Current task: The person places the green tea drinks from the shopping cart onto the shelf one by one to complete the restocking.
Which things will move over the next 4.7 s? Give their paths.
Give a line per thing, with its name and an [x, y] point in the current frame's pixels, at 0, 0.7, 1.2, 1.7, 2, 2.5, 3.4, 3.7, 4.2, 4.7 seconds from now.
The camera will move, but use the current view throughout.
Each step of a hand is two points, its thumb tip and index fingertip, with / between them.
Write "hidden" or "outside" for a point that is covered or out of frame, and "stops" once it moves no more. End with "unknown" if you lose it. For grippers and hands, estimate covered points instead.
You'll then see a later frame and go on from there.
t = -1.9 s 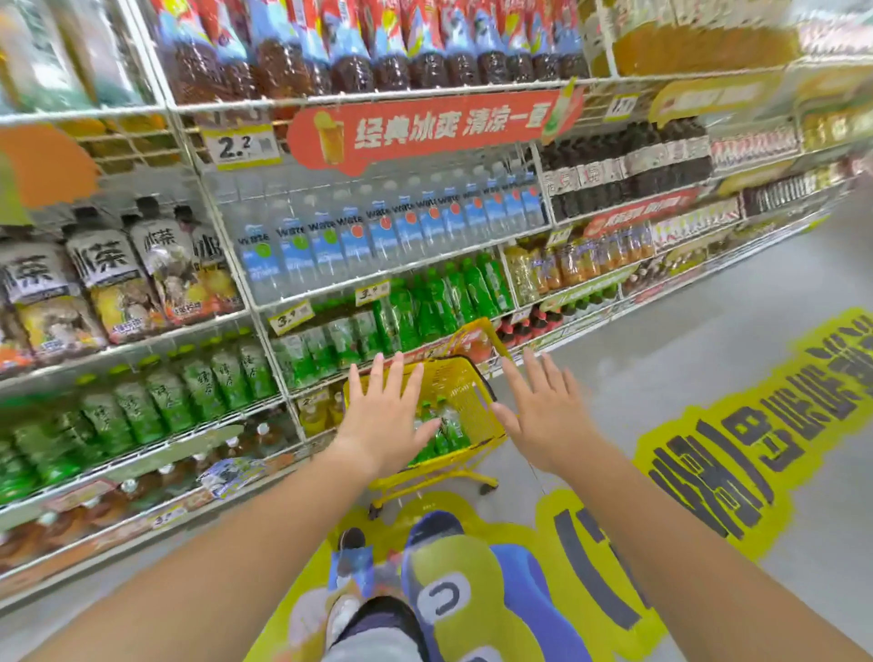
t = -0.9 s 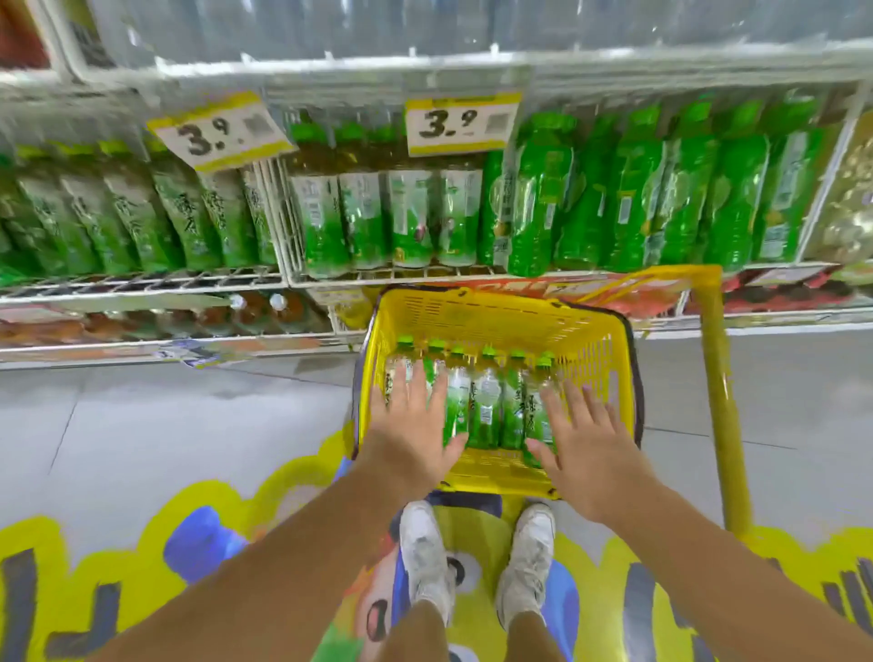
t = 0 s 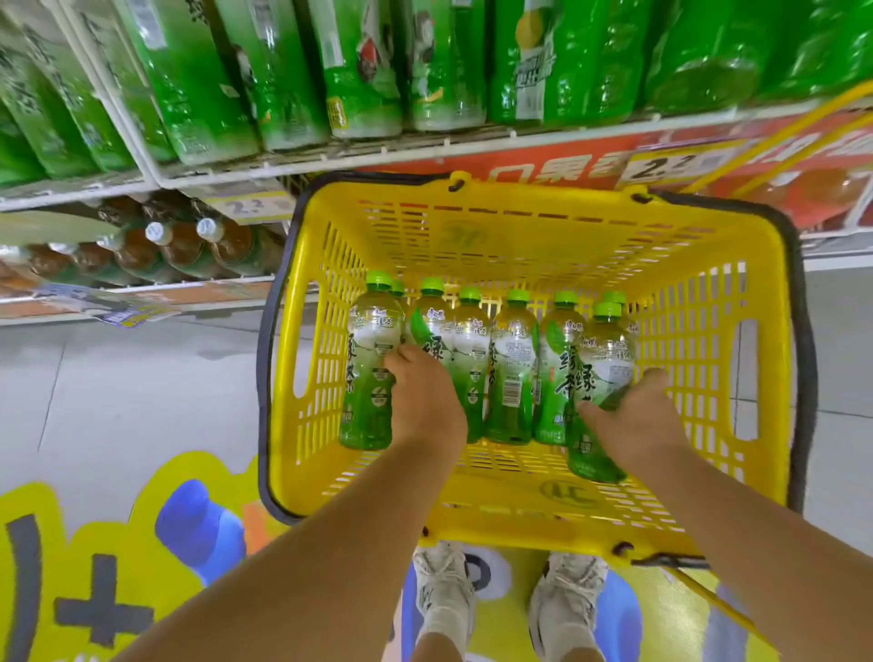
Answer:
green tea bottle with lime cap: [432, 358] [457, 381] [445, 373] hidden hidden hidden hidden hidden hidden hidden
left hand: [446, 405]/[406, 346] [488, 409]/[447, 398] [481, 440]/[444, 383] unknown
right hand: [584, 406]/[636, 390] [575, 413]/[594, 385] [587, 426]/[617, 380] unknown

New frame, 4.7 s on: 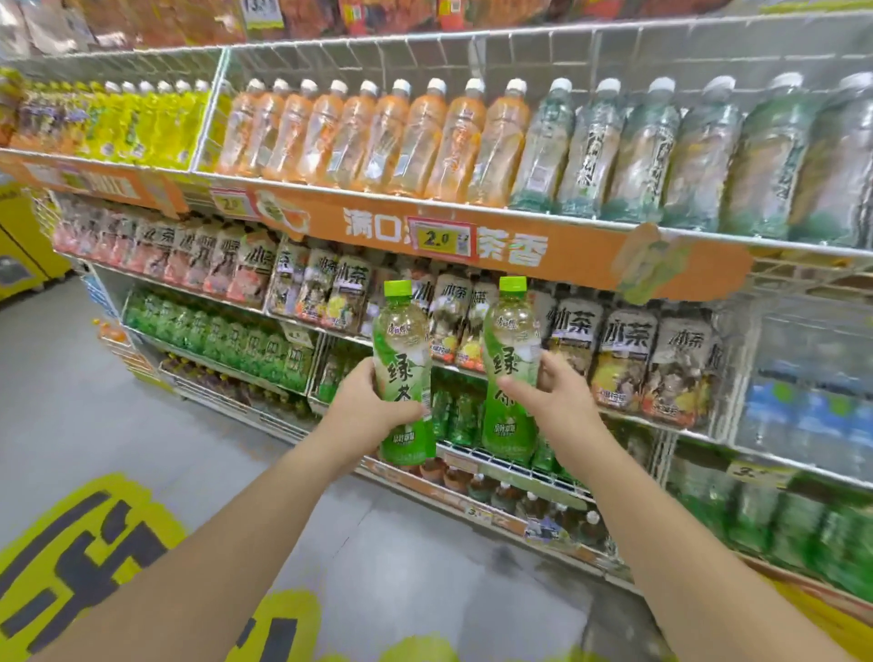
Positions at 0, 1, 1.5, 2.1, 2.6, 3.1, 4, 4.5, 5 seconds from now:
green tea bottle with lime cap: [404, 374] [476, 428] [497, 418] [489, 417] [487, 419] [486, 418] [486, 418] [486, 418] hidden
green tea bottle with lime cap: [511, 370] [520, 444] [524, 426] [513, 426] [511, 426] [512, 426] [512, 426] [512, 426] hidden
left hand: [425, 409]/[405, 380] [480, 447]/[476, 431] [499, 433]/[495, 416] [493, 428]/[485, 414] [486, 442]/[477, 439] [475, 461]/[474, 444] [470, 482]/[470, 445] [498, 469]/[512, 419] [649, 613]/[706, 541]
right hand: [497, 370]/[529, 339] [509, 441]/[524, 433] [514, 426]/[524, 421] [504, 426]/[520, 426] [500, 443]/[523, 437] [499, 463]/[517, 449] [493, 490]/[517, 478] [522, 482]/[569, 460] outside

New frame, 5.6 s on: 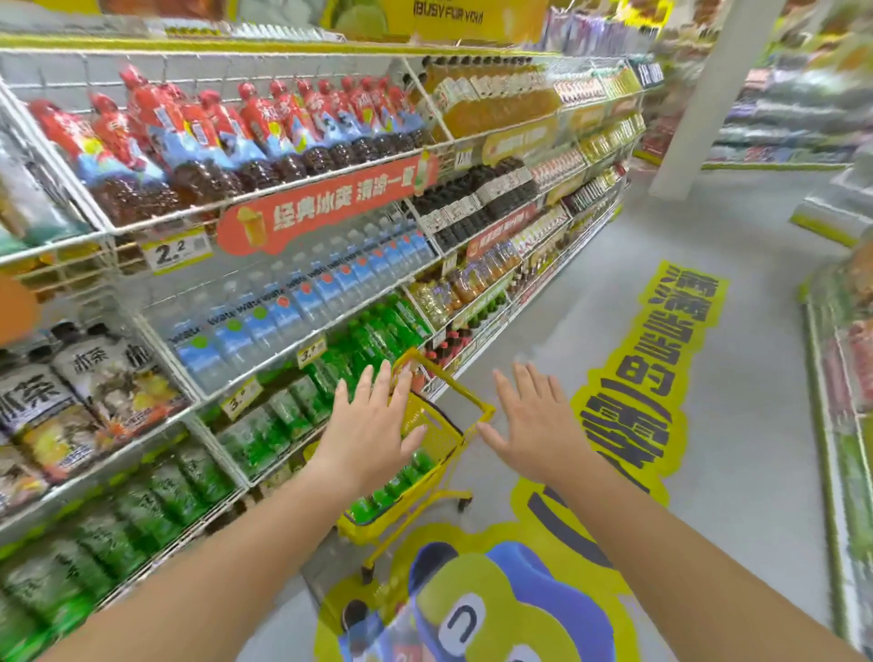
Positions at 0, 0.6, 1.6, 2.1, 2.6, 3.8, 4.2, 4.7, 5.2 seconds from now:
green tea bottle with lime cap: [351, 491] [351, 491] [351, 491] [351, 491] [347, 497] [359, 391] [343, 346] [308, 283] [268, 284]
green tea bottle with lime cap: hidden hidden [385, 471] [385, 471] [387, 476] [387, 386] [386, 343] [368, 276] [326, 275]
left hand: [428, 421]/[406, 364] [386, 363]/[360, 338] [386, 455]/[361, 449] [362, 499]/[331, 497] [361, 509]/[339, 508] [371, 409]/[354, 402] [360, 361]/[332, 359] [326, 307]/[299, 291] [285, 312]/[244, 288]
right hand: [480, 420]/[499, 373] [412, 353]/[417, 330] [400, 441]/[396, 431] [390, 480]/[385, 466] [384, 486]/[397, 479] [389, 392]/[386, 388] [385, 342]/[385, 345] [369, 279]/[367, 274] [336, 281]/[322, 255]

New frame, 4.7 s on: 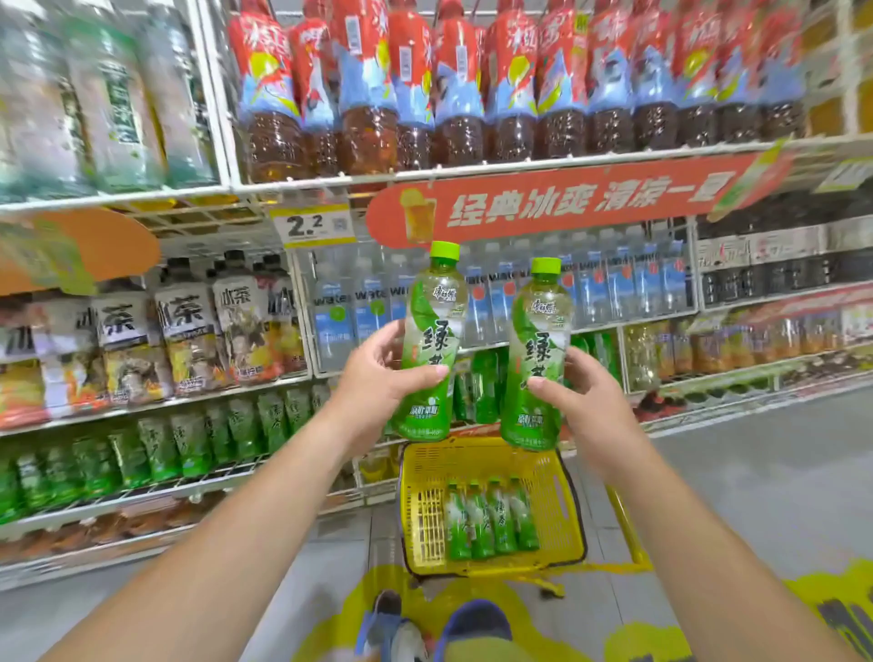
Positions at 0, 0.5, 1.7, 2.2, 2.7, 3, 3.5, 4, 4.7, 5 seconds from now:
green tea bottle with lime cap: [431, 341] [273, 402] hidden outside [5, 545] [103, 503] [193, 433] [214, 433] stops
green tea bottle with lime cap: [537, 355] [439, 367] outside outside [113, 518] [176, 491] [241, 422] stops
left hand: [446, 379]/[430, 332] [319, 429]/[269, 373] outside outside [40, 569]/[37, 534] [123, 521]/[124, 499] [206, 442]/[205, 429] [223, 438]/[215, 431] [213, 445]/[215, 441] [217, 454]/[209, 455]
right hand: [527, 376]/[543, 342] [432, 406]/[457, 325] outside outside [96, 544]/[118, 506] [166, 512]/[178, 489] [234, 434]/[244, 416] [244, 432]/[261, 415] [242, 434]/[263, 423] [242, 444]/[264, 424]

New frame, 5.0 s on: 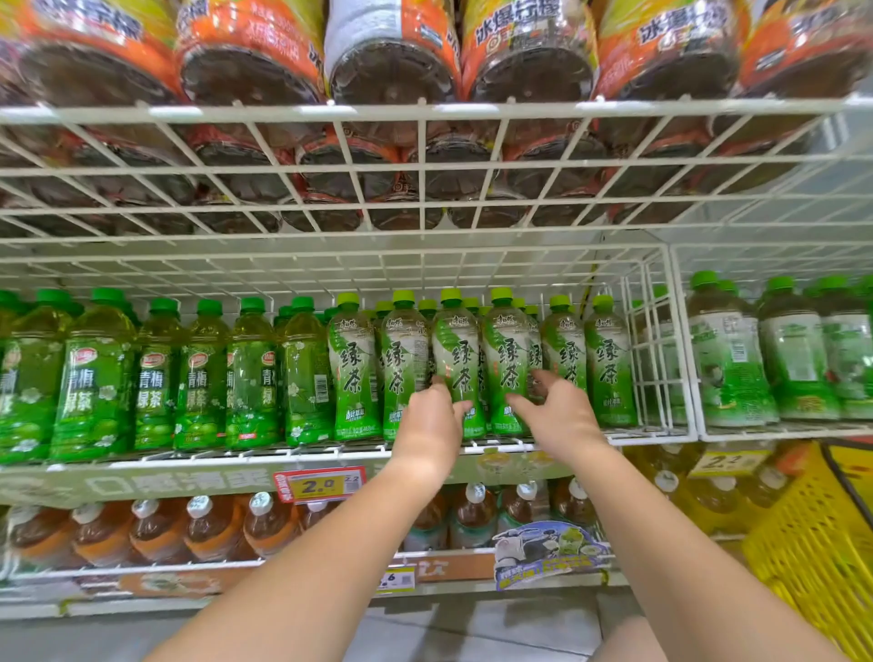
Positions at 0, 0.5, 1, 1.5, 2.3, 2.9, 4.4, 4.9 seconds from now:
left hand: [463, 400]/[441, 404] [459, 433]/[437, 414] [449, 497]/[430, 445] [466, 501]/[422, 402] unknown
right hand: [508, 388]/[534, 366] [511, 422]/[533, 388] [507, 498]/[529, 440] [557, 514]/[592, 425] unknown

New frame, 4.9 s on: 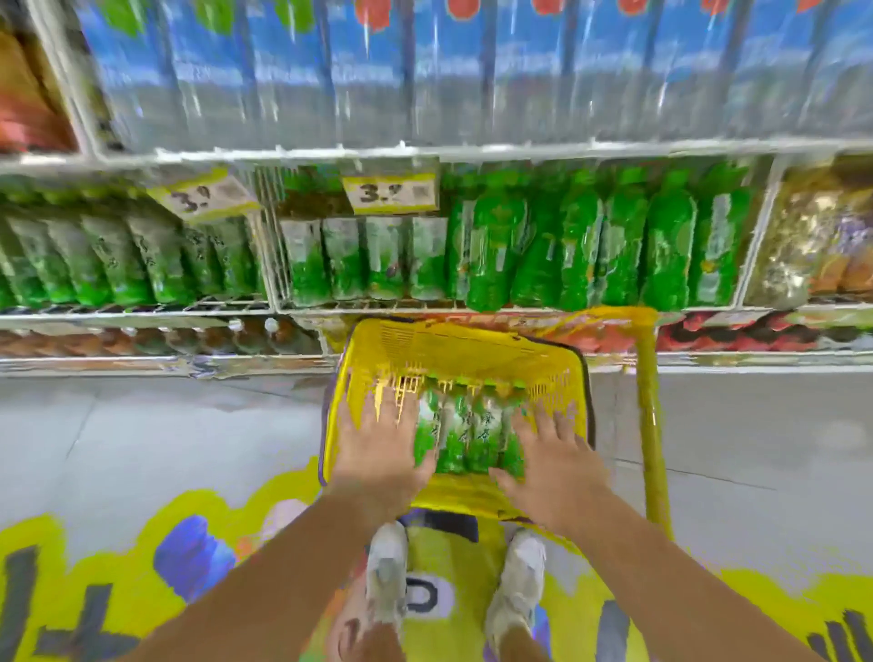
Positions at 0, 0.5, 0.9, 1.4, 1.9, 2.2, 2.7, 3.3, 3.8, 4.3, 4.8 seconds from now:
green tea bottle with lime cap: [427, 423] [427, 423] [428, 419] [415, 425] [426, 412] [405, 396] [274, 311] hidden hidden hidden hidden
green tea bottle with lime cap: [484, 430] [484, 430] [484, 426] [478, 431] [491, 424] [507, 403] [526, 336] hidden hidden hidden hidden
left hand: [434, 447]/[406, 397] [437, 442]/[419, 404] [440, 437]/[416, 397] [428, 444]/[414, 426] [442, 434]/[422, 416] [424, 428]/[399, 399] [336, 415]/[290, 311] unknown
right hand: [490, 463]/[516, 401] [472, 458]/[486, 417] [475, 427]/[492, 435] [466, 437]/[476, 431] [469, 434]/[497, 426] [483, 421]/[523, 407] [462, 367]/[573, 335] unknown

